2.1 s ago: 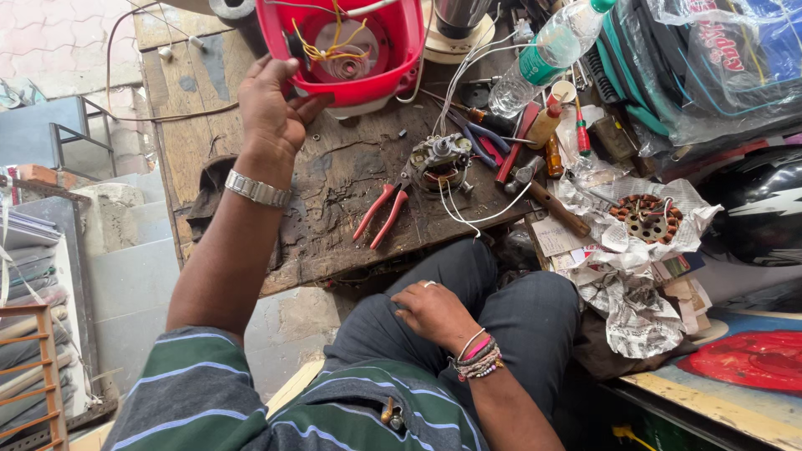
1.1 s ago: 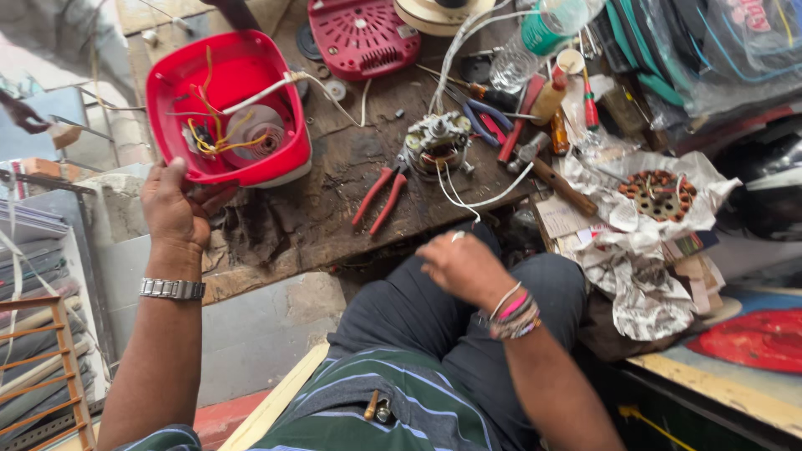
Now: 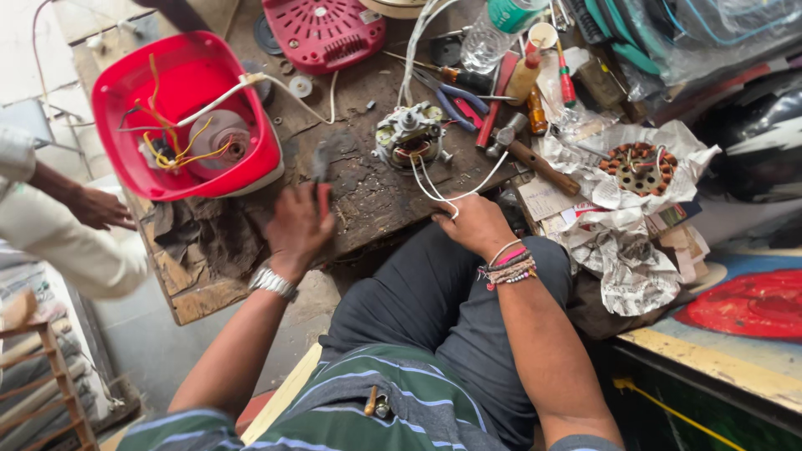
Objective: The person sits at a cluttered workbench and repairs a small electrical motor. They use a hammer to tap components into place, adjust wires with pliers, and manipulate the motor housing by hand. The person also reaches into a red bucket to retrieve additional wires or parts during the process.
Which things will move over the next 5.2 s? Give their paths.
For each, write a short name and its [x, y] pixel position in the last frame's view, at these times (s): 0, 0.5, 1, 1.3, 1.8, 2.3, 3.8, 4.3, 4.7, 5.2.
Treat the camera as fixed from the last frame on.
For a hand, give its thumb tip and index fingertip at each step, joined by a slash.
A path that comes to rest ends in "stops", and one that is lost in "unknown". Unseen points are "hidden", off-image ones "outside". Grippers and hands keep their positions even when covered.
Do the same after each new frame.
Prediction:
red-handled pliers: [322, 185] [288, 197] stops
ball-peen hammer with wooden handle: [533, 160] [533, 160] [533, 160] [533, 160] [533, 160] [521, 155] [451, 102] [529, 154] [535, 158] [542, 163]
left hand: [331, 212]/[310, 186] [410, 166]/[380, 98] [391, 165]/[393, 106] [389, 165]/[394, 106] [389, 161]/[382, 96] [377, 150]/[366, 106] [396, 140]/[392, 117] [393, 137]/[389, 115] [398, 156]/[373, 93] [409, 179]/[385, 102]
right hand: [438, 220]/[440, 208] [441, 165]/[446, 143] [426, 159]/[438, 122] [426, 160]/[439, 125] [434, 157]/[445, 126] [511, 166]/[518, 145] [453, 116]/[448, 78] [521, 162]/[516, 139] [512, 162]/[516, 142] [426, 165]/[430, 150]

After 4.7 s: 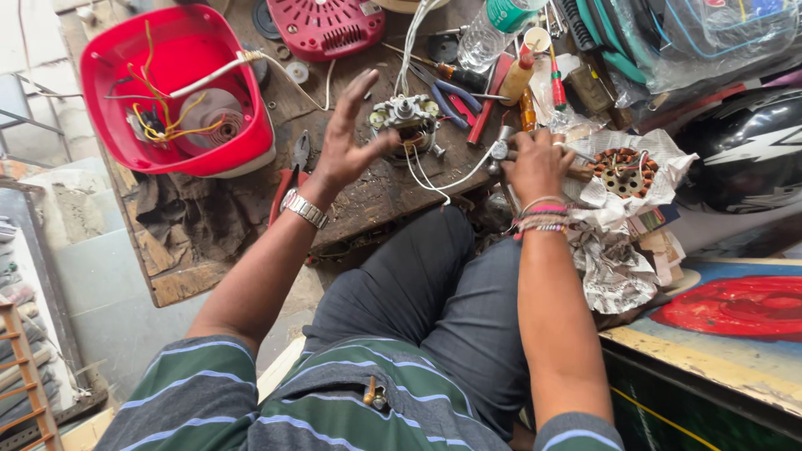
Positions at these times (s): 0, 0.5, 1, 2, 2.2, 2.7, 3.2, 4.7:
small electric motor with white wires: [403, 124] [406, 125] [407, 127] [407, 124] [406, 125] [407, 127] [410, 124] [406, 105]
left hand: [400, 146]/[380, 81] [408, 170]/[391, 91] [405, 165]/[391, 84] [396, 149]/[400, 96] [399, 152]/[392, 77] [403, 166]/[405, 91] [398, 162]/[403, 93] [407, 138]/[366, 67]
right hand: [508, 161]/[513, 142] [425, 158]/[429, 144] [419, 161]/[438, 128] [422, 161]/[434, 130] [422, 162]/[436, 130] [421, 159]/[432, 129] [421, 158]/[430, 128] [427, 152]/[455, 100]

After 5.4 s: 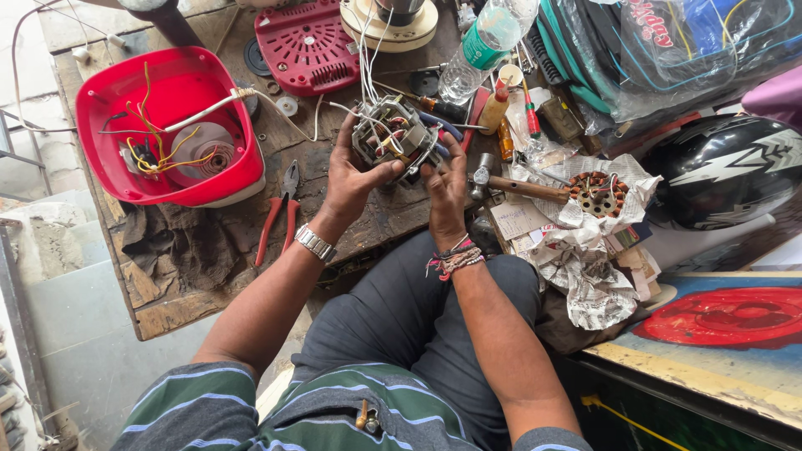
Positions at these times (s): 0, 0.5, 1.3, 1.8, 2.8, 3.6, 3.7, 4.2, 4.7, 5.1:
small electric motor with white wires: [393, 138] [356, 134] [348, 114] [353, 122] [365, 154] [353, 160] stops
left hand: [396, 168]/[362, 106] [362, 159]/[323, 100] [348, 130]/[315, 81] [328, 122]/[328, 104] [342, 166]/[337, 125] [327, 181]/[343, 142] [328, 182]/[343, 142] [327, 173]/[348, 144] [331, 178]/[324, 128] [328, 177]/[332, 134]
right hand: [425, 169]/[445, 131] [445, 151]/[448, 127] [421, 142]/[422, 143] [412, 127]/[418, 125] [402, 166]/[408, 154] [379, 189]/[391, 167] [379, 186]/[390, 164] [384, 191]/[384, 171] [392, 179]/[393, 154] [495, 184]/[497, 162]

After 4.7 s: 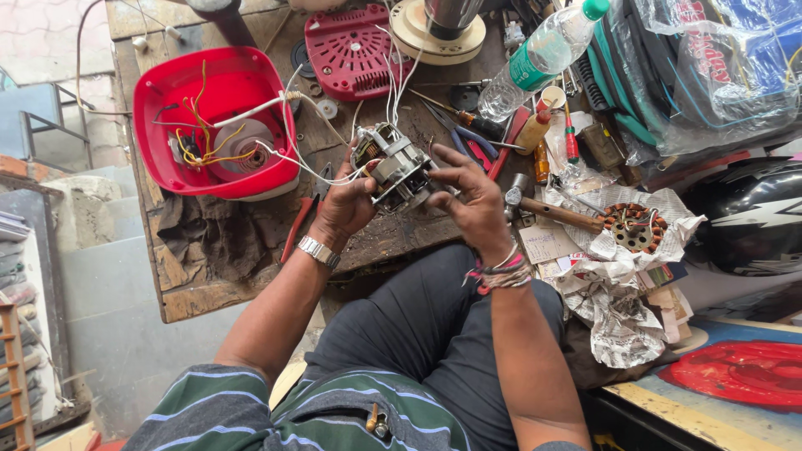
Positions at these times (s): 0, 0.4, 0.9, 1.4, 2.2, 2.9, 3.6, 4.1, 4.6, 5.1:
small electric motor with white wires: [392, 165] [393, 168] [391, 165] [405, 172] [401, 175] [404, 172] [404, 174] [407, 173] [410, 171] [397, 162]
ball-peen hammer with wooden handle: [550, 209] [549, 205] [522, 178] [465, 176] [475, 170] [520, 164] [533, 208] [533, 208] [533, 208] [527, 202]
left hand: [370, 182]/[366, 132] [366, 181]/[373, 139] [351, 167]/[379, 151] [369, 166]/[406, 154] [363, 170]/[405, 159] [369, 168]/[408, 155] [373, 171]/[405, 155] [381, 178]/[388, 147] [379, 171]/[393, 152] [359, 159]/[393, 140]
right hand: [431, 191]/[434, 165] [528, 203]/[532, 182] [510, 177]/[522, 165] [469, 158]/[459, 157] [486, 153]/[473, 147] [502, 162]/[510, 146] [443, 190]/[439, 174] [440, 198]/[443, 174] [445, 195]/[450, 166] [510, 196]/[530, 197]

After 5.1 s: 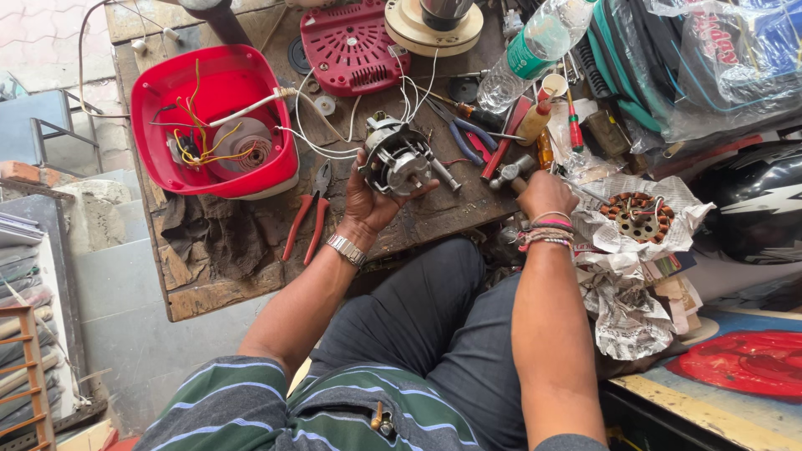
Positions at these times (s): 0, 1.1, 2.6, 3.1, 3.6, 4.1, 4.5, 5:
small electric motor with white wires: [397, 157] [405, 170] [410, 171] [411, 172] [403, 165] [403, 160] [408, 160] [397, 159]
ball-peen hammer with wooden handle: [530, 194] [493, 153] [516, 174] [513, 181] stops
left hand: [358, 154]/[393, 134] [367, 166]/[409, 149] [380, 171]/[408, 152] [383, 174]/[417, 156] [381, 175]/[374, 137] [392, 178]/[378, 125] [383, 165]/[386, 138] [360, 155]/[397, 139]
right hand: [513, 188]/[534, 189] [494, 161]/[496, 128] [488, 187]/[491, 168] [445, 183]/[447, 173] [438, 186]/[438, 170] [452, 179]/[445, 163] [446, 171]/[453, 156] [500, 205]/[528, 180]

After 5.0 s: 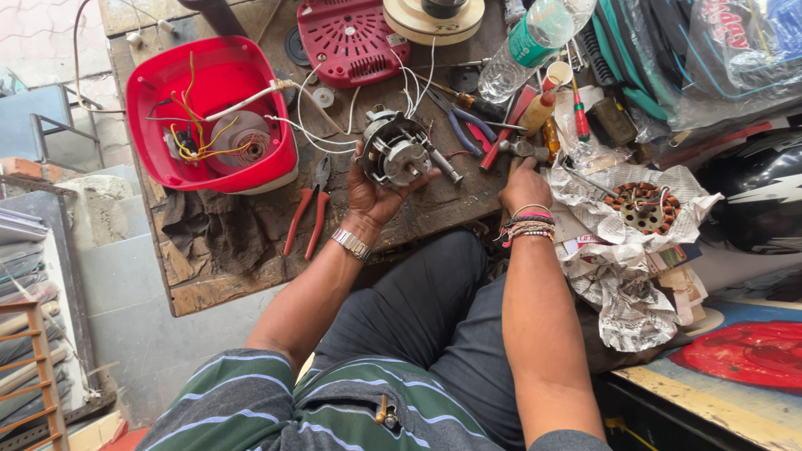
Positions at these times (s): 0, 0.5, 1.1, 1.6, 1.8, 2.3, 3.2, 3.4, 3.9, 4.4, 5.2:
small electric motor with white wires: [396, 150] [396, 153] [395, 161] [399, 162] [405, 160] [410, 165] [401, 161] [399, 156] [398, 154] [403, 155] [390, 156]
ball-peen hammer with wooden handle: [521, 172] [504, 143] [483, 136] [515, 150] [521, 168] [504, 164] [504, 164] [504, 164] [504, 164] [504, 164] [510, 159]
left hand: [357, 147]/[395, 129] [355, 148]/[396, 130] [358, 155]/[397, 139] [360, 156]/[399, 138] [368, 156]/[403, 139] [381, 164]/[408, 145] [375, 170]/[374, 133] [379, 168]/[370, 130] [379, 165]/[370, 128] [382, 166]/[376, 131] [351, 152]/[390, 134]
right hand: [503, 195]/[532, 168] [501, 147]/[501, 131] [469, 149]/[481, 119] [509, 166]/[526, 127] [520, 182]/[517, 151] [443, 179]/[447, 170] [437, 177]/[441, 171] [440, 169]/[449, 170] [437, 160]/[449, 161] [436, 159]/[454, 163] [505, 174]/[524, 153]

